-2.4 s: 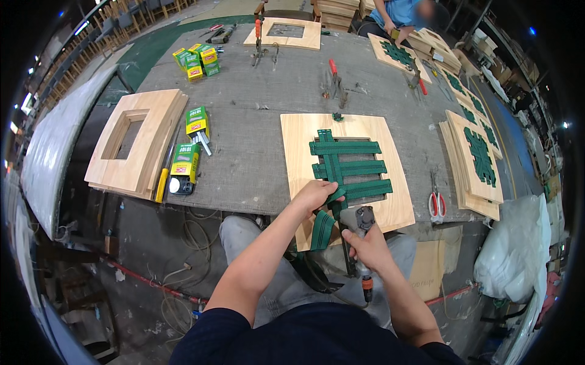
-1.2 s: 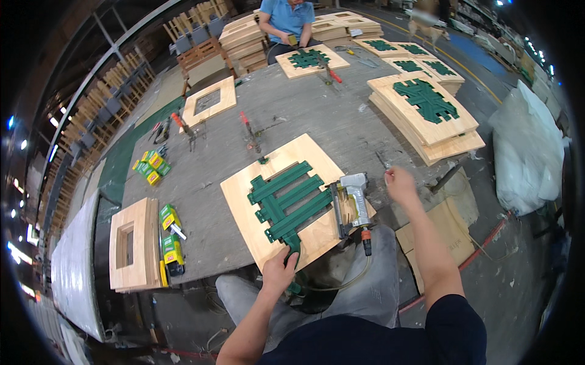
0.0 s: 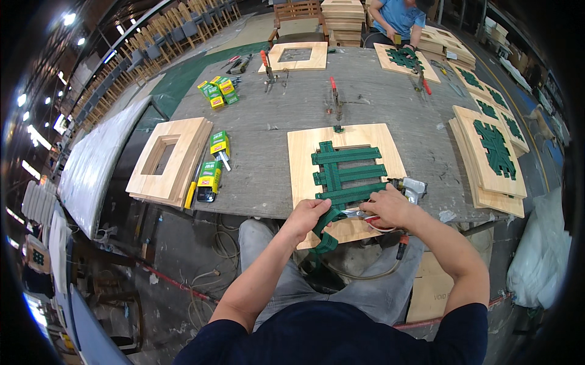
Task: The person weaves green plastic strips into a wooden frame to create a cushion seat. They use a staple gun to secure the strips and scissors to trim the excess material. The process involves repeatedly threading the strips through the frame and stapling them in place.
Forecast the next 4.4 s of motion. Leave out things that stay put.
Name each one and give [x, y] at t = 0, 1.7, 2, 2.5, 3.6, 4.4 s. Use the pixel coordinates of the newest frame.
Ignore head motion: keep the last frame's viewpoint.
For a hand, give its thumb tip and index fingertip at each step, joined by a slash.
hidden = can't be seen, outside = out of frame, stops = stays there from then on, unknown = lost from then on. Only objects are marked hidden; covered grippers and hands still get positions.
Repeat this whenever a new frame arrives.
pneumatic staple gun: [408, 193] [429, 180] [423, 183] stops
red-handled scissors: [366, 215] hidden [441, 197] stops
long green webbing strap: [324, 228] [305, 255] [287, 256] [282, 239] [330, 226] [358, 223]
left hand: [330, 199]/[334, 211] [295, 230]/[303, 239] [275, 228]/[282, 227] [256, 201]/[264, 197] [323, 193]/[333, 190] [358, 200]/[352, 197]
right hand: [372, 225]/[368, 210] [426, 184]/[440, 179] [416, 190]/[426, 181] [295, 289]/[284, 265] [330, 266]/[327, 264] [363, 245]/[367, 235]

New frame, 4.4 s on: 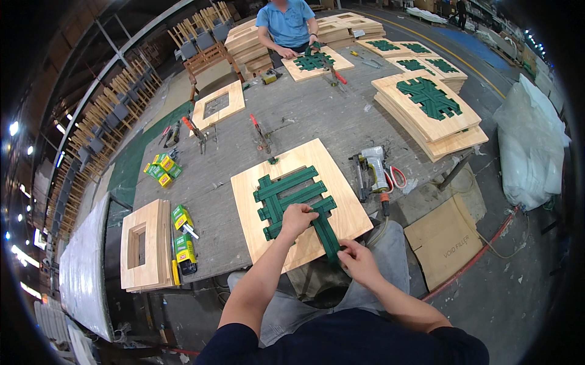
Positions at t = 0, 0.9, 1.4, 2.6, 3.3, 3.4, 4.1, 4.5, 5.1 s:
long green webbing strap: [326, 235] [319, 228] [316, 211] [318, 228] [311, 205] [310, 205] [321, 214] stops
left hand: [318, 215]/[312, 214] [310, 203]/[307, 205] [298, 184]/[294, 175] [287, 164]/[287, 170] [294, 163]/[292, 164] [294, 163]/[293, 165] [290, 167]/[292, 171] [291, 168]/[293, 173] [292, 171]/[291, 169]
right hand: [340, 252]/[340, 241] [327, 194]/[313, 205] [324, 228]/[319, 228] [302, 183]/[293, 192] [306, 236]/[304, 232] [307, 239]/[305, 235] [310, 170]/[308, 167] [302, 170]/[301, 165] [301, 167]/[301, 165]

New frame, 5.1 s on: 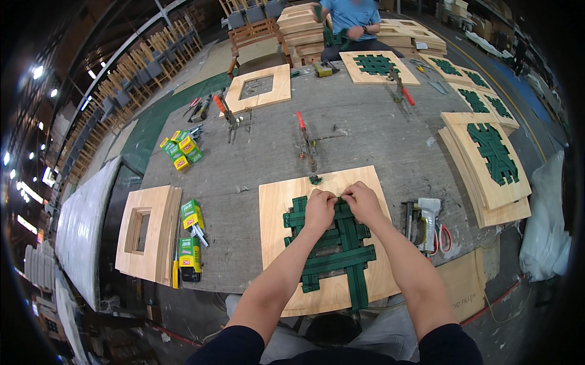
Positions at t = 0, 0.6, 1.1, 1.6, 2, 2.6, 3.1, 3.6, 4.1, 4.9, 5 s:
pneumatic staple gun: [424, 224] [424, 224] [424, 224] [424, 224] [420, 225] [385, 203] [353, 206] [348, 207] [345, 207] [357, 207] [359, 207]
left hand: [334, 198]/[333, 194] [344, 213]/[339, 196] [345, 212]/[341, 195] [345, 210]/[341, 193] [346, 210]/[342, 193] [346, 210]/[342, 193] [348, 211]/[343, 193] [345, 212]/[343, 199] [342, 213]/[340, 204] stops
right hand: [345, 196]/[346, 193] [345, 185]/[346, 182] [347, 188]/[350, 185] [434, 219]/[443, 219] [426, 218]/[436, 219] [384, 179]/[391, 180] [347, 187]/[353, 188] [343, 190]/[348, 190] [338, 191]/[343, 193] [347, 192]/[354, 191] [349, 193]/[355, 192]

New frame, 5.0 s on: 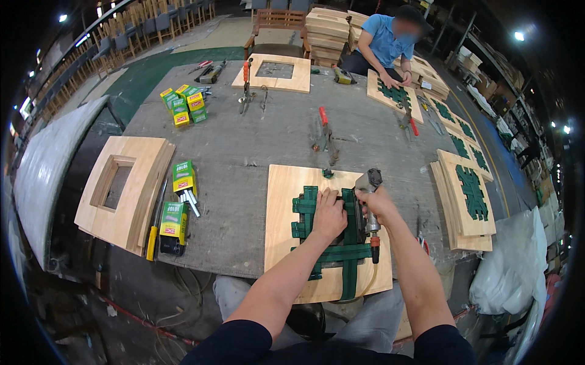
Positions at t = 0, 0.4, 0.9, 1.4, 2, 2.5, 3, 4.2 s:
pneumatic staple gun: [368, 205] [388, 213] [393, 217] [397, 221] stops
long green webbing strap: [349, 260] [353, 261] [341, 273] [350, 294] [351, 287] [350, 288] [351, 294] [344, 278]
left hand: [343, 208]/[342, 202] [343, 239]/[345, 234] [341, 303]/[334, 288] [351, 326]/[348, 332] [337, 298]/[351, 279] [338, 292]/[359, 273] [335, 291]/[357, 278] [346, 298]/[342, 293]
right hand: [355, 192]/[359, 192] [381, 196]/[382, 200] [399, 210]/[402, 213] [359, 280]/[343, 288] [348, 284]/[339, 293] [347, 298]/[339, 308] [349, 304]/[341, 313] [341, 292]/[337, 301]

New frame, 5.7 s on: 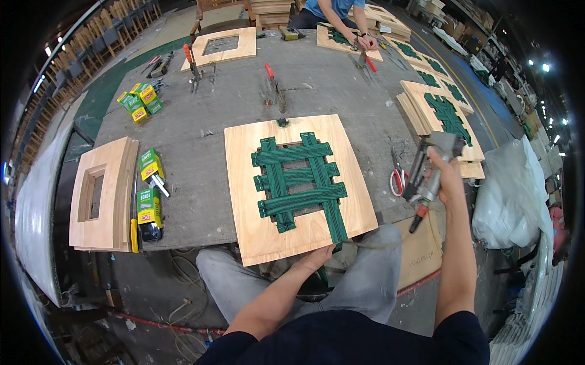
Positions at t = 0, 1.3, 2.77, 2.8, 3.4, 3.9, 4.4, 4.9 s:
pneumatic staple gun: [431, 169] [358, 241] [362, 234] [362, 233] [355, 234] [349, 234] [373, 191] [372, 177]
long green webbing strap: [335, 224] [341, 227] [309, 224] [310, 224] [311, 224] [311, 225] [332, 223] [330, 228]
left hand: [338, 242]/[337, 228] [330, 242]/[333, 226] [321, 182]/[327, 189] [321, 183]/[327, 190] [320, 184]/[328, 191] [320, 183]/[328, 189] [334, 234]/[337, 235] [333, 239]/[334, 244]
right hand: [426, 152]/[430, 155] [344, 230]/[346, 224] [347, 224]/[354, 216] [347, 224]/[354, 217] [341, 227]/[349, 218] [336, 230]/[341, 220] [368, 169]/[364, 176] [379, 172]/[385, 171]

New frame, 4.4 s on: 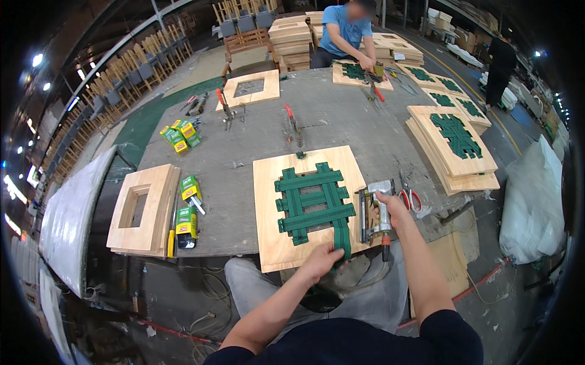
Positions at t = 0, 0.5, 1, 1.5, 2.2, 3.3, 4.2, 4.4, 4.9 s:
pneumatic staple gun: [378, 210] [376, 197] stops
red-handled scissors: [408, 194] [408, 194] [413, 195] [376, 237] [360, 237] [412, 201] stops
long green webbing strap: [342, 240] [340, 244] [324, 249] [325, 252] [324, 252] [301, 239] [324, 240] [322, 235] [318, 252]
left hand: [343, 249]/[346, 251] [342, 253]/[344, 259] [322, 205]/[329, 215] [326, 207]/[331, 216] [325, 211]/[328, 221] [290, 220]/[295, 215] [311, 204]/[308, 200] [312, 206]/[308, 203] [306, 192]/[305, 194]
right hand: [375, 191]/[373, 198] [387, 194]/[394, 193] [410, 205]/[413, 188] [374, 246]/[377, 227] [366, 244]/[364, 230] [308, 276]/[308, 267] [340, 277]/[344, 270] [326, 248]/[324, 239] [317, 198]/[316, 205]

